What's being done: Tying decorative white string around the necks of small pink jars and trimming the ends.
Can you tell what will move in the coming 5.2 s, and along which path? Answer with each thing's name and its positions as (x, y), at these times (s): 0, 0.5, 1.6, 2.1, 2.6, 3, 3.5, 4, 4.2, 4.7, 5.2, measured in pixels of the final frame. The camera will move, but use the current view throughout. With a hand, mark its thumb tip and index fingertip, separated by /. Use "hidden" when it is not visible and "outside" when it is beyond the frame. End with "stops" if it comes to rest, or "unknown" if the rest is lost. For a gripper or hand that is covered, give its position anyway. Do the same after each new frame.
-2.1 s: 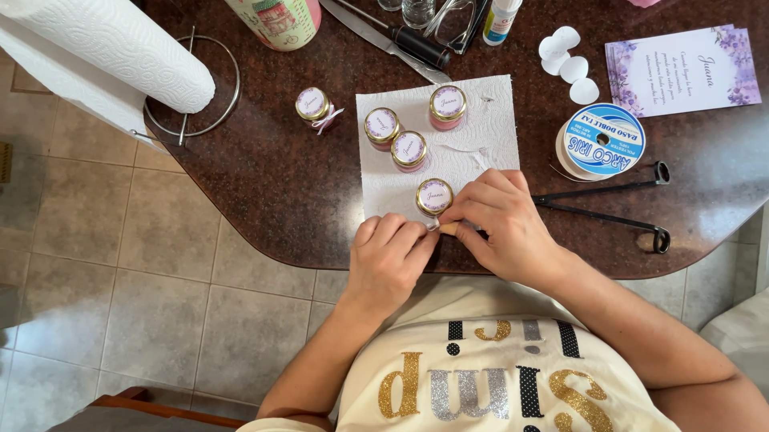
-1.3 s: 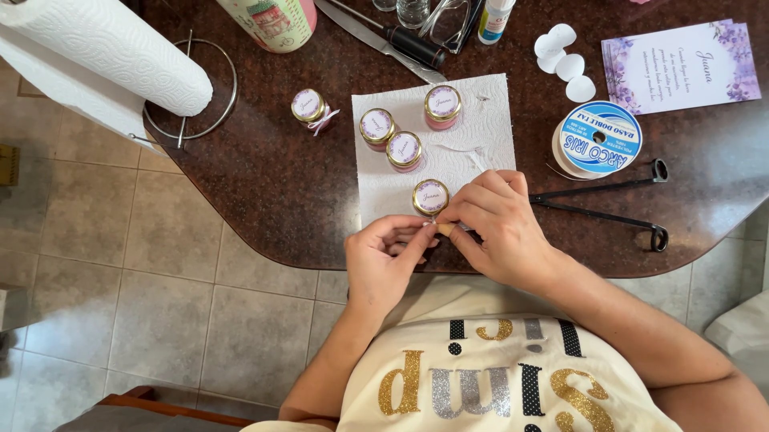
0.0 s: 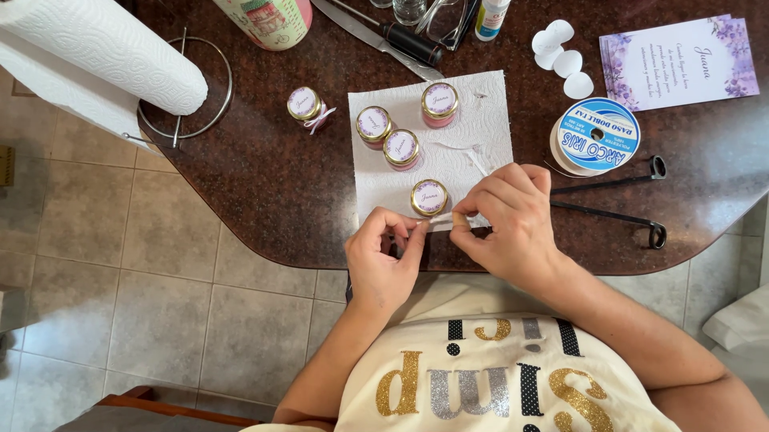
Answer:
small pink jar with gold lid: (429, 198) (429, 198) (480, 174) (494, 176) (484, 181) (477, 186) (466, 186) (458, 183) (456, 184) (454, 171) (454, 179)
thin white ribbon piece: (437, 221) (435, 218) (504, 180) (523, 181) (507, 189) (498, 202) (480, 192) (476, 192) (474, 192) (460, 176) (459, 193)
left hand: (423, 222)/(404, 242) (429, 227)/(394, 210) (483, 223)/(477, 125) (496, 221)/(516, 220) (468, 197)/(490, 179) (495, 224)/(492, 148) (481, 217)/(479, 167) (467, 206)/(465, 162) (463, 205)/(463, 161) (458, 186)/(454, 147) (466, 199)/(464, 155)
right hand: (466, 206)/(463, 218) (473, 205)/(467, 191) (514, 183)/(494, 161) (535, 186)/(509, 162) (522, 199)/(502, 172) (489, 206)/(493, 169) (488, 199)/(492, 180) (486, 185)/(486, 183) (491, 181)/(492, 182) (449, 233)/(455, 221) (441, 230)/(445, 228)

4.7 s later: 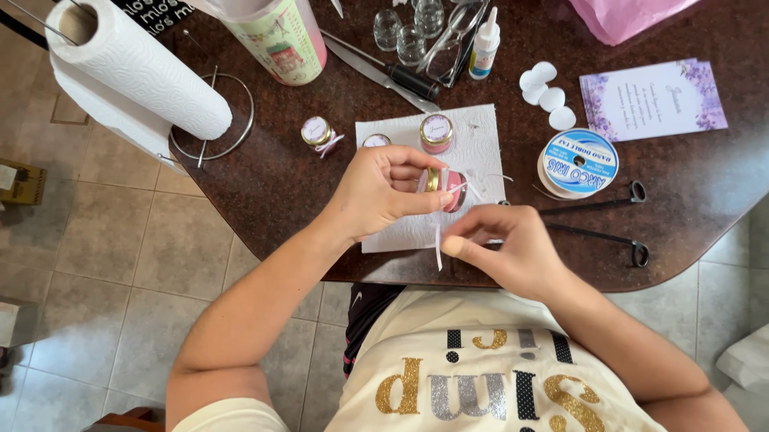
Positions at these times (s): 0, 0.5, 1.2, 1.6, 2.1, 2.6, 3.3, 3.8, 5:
small pink jar with gold lid: (446, 190) (444, 196) (441, 205) (424, 222) (426, 218) stops
thin white ribbon piece: (451, 194) (449, 209) (449, 220) (418, 258) (425, 237) (431, 238) (438, 236) (440, 236) (432, 237)
left hand: (448, 203)/(446, 169) (454, 213)/(453, 176) (445, 222)/(447, 184) (427, 245)/(440, 201) (404, 242)/(394, 220) (424, 244)/(411, 194) (432, 237)/(437, 188) (433, 236)/(437, 189) (415, 229)/(418, 236)
right hand: (442, 247)/(448, 236) (433, 243)/(437, 242) (442, 257)/(446, 260) (479, 305)/(471, 299) (458, 246)/(453, 229) (444, 239)/(446, 235) (448, 236)/(452, 240) (452, 239)/(456, 245) (444, 235)/(443, 234)

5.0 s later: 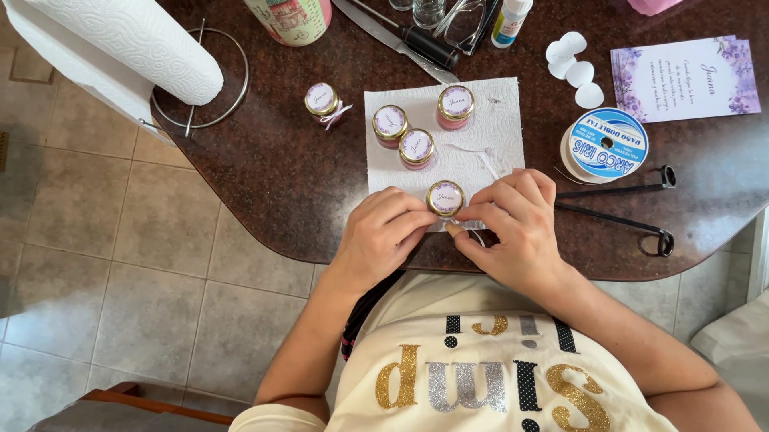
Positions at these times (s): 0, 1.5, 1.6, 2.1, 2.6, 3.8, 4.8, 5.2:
thin white ribbon piece: (448, 222) (447, 220) (446, 220) (446, 220) (453, 216) (434, 232) (453, 221) (453, 225)
stack of purple floral cards: (684, 79) (684, 79) (684, 79) (684, 79) (684, 79) (687, 80) outside outside
left hand: (431, 213)/(435, 221) (438, 213)/(432, 214) (438, 212)/(432, 215) (438, 214)/(434, 217) (450, 219)/(447, 163) (448, 216)/(440, 181) stops
right hand: (460, 220)/(460, 219) (467, 220)/(462, 216) (470, 220)/(464, 219) (471, 213)/(468, 214) (466, 219)/(461, 214) (681, 112)/(683, 52) outside outside

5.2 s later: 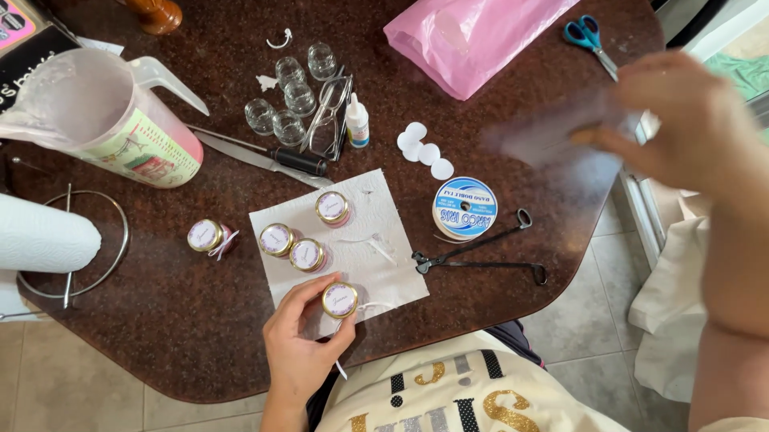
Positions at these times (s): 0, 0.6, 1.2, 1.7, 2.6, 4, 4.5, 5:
small pink jar with gold lid: (340, 301) (327, 288) (338, 301) (338, 302) (336, 287) (351, 300) (356, 296) (356, 296)
thin white ribbon piece: (357, 313) (342, 298) (355, 310) (356, 311) (351, 301) (371, 313) stops
stack of purple floral cards: (562, 130) (522, 121) stops
left hand: (352, 311)/(335, 280) (346, 303)/(322, 273) (359, 315)/(334, 281) (358, 319)/(332, 283) (359, 301)/(323, 271) (367, 319)/(342, 283) (358, 323)/(336, 288) (350, 313)/(348, 317)
right hand: (582, 137)/(608, 121) (480, 181)/(475, 139) (354, 319)/(364, 322) (358, 317)/(367, 322) (341, 341)/(345, 339) (398, 381)/(384, 378) (385, 305)/(379, 294) (380, 303)/(380, 302)

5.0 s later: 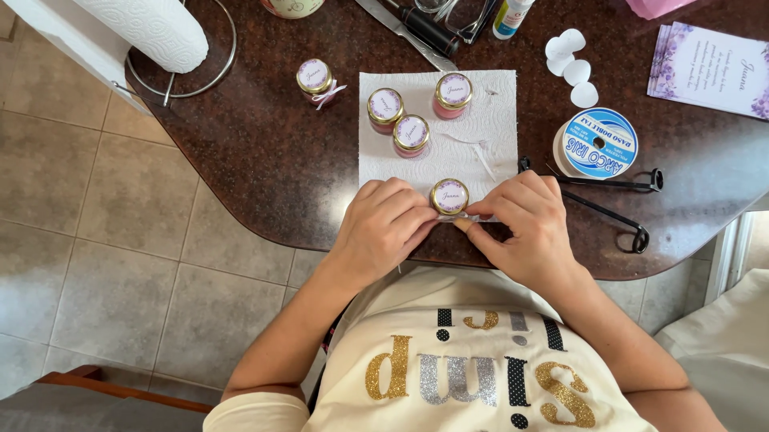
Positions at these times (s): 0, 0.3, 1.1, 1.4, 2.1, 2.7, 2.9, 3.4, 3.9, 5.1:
small pink jar with gold lid: (449, 198) (449, 198) (450, 194) (452, 194) (466, 191) (477, 191) (475, 191) (471, 197) (454, 202) (451, 186)
thin white ribbon piece: (453, 217) (450, 219) (453, 216) (457, 216) (473, 201) (481, 204) (480, 208) (480, 213) (472, 213) (461, 192)
left hand: (437, 213)/(434, 216) (438, 214)/(434, 217) (439, 209)/(441, 164) (441, 224)/(448, 156) (448, 195)/(452, 136) (463, 217)/(457, 189) (471, 227)/(453, 216) (455, 210)/(429, 159) (466, 222)/(462, 176) (459, 196)/(457, 170)
right hand: (467, 216)/(471, 213) (468, 216)/(468, 221) (470, 208)/(472, 209) (479, 217)/(473, 202) (465, 220)/(489, 180) (467, 221)/(501, 178) (467, 224)/(500, 181) (463, 228)/(496, 187) (460, 232)/(475, 189) (649, 247)/(649, 201)

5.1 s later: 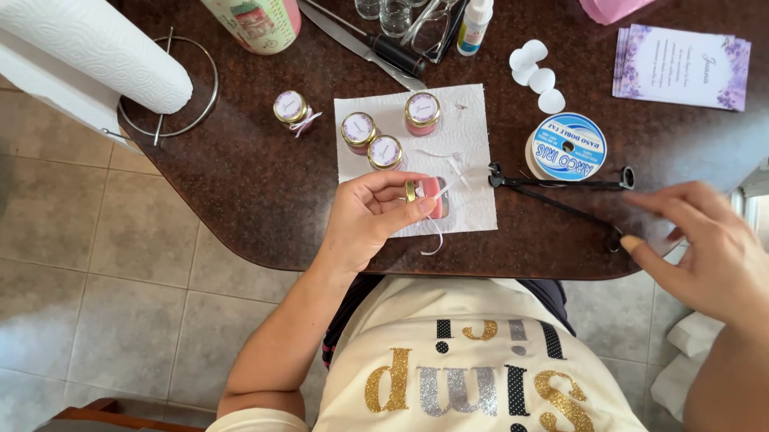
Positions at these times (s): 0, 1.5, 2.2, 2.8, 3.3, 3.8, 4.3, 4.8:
small pink jar with gold lid: (425, 197) (432, 205) (433, 206) (428, 198) (419, 166) (456, 186) (451, 192) (427, 171)
thin white ribbon piece: (436, 202) (457, 212) (458, 214) (445, 211) (434, 169) (470, 188) (471, 201) (443, 177)
black wick trimmer: (562, 196) (547, 248) (547, 251) (556, 240) (515, 282) (521, 156) (555, 124) (533, 198)
left hand: (433, 207)/(431, 181) (451, 228)/(435, 182) (452, 228)/(436, 183) (445, 218)/(428, 177) (432, 182)/(416, 148) (469, 196)/(451, 163) (460, 211)/(449, 172) (439, 184)/(426, 156)
right hand: (631, 241)/(627, 196) (603, 310)/(576, 258) (602, 314)/(577, 268) (603, 303)/(582, 260) (579, 339)/(545, 281) (468, 233)/(508, 206) (474, 216)/(510, 196) (548, 245)/(538, 220)

